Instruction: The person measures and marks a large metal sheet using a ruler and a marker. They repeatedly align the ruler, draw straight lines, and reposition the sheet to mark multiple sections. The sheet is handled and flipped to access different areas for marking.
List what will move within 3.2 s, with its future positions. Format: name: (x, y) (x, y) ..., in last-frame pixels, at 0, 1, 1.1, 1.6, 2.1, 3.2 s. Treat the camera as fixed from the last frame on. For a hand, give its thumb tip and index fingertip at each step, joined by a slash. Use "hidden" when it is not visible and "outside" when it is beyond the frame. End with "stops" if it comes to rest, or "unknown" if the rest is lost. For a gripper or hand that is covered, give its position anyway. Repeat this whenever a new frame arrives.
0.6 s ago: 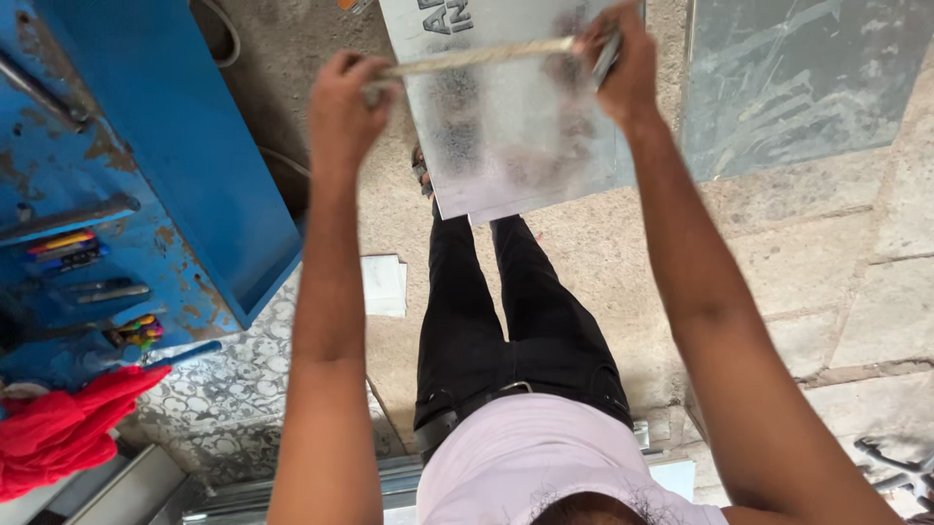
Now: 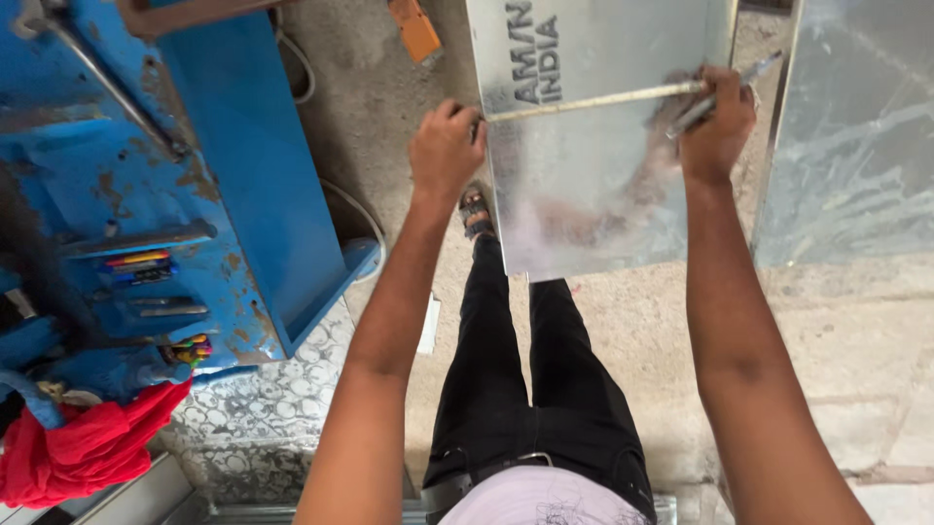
metal measuring tape: (591, 101) (571, 104) (572, 101) (570, 100) (573, 105) (575, 107)
grey marker pen: (715, 99) (585, 149) (559, 149) (533, 160) stops
right hand: (696, 84)/(696, 79) (569, 127)/(559, 109) (531, 128)/(526, 115) (510, 136)/(516, 130) stops

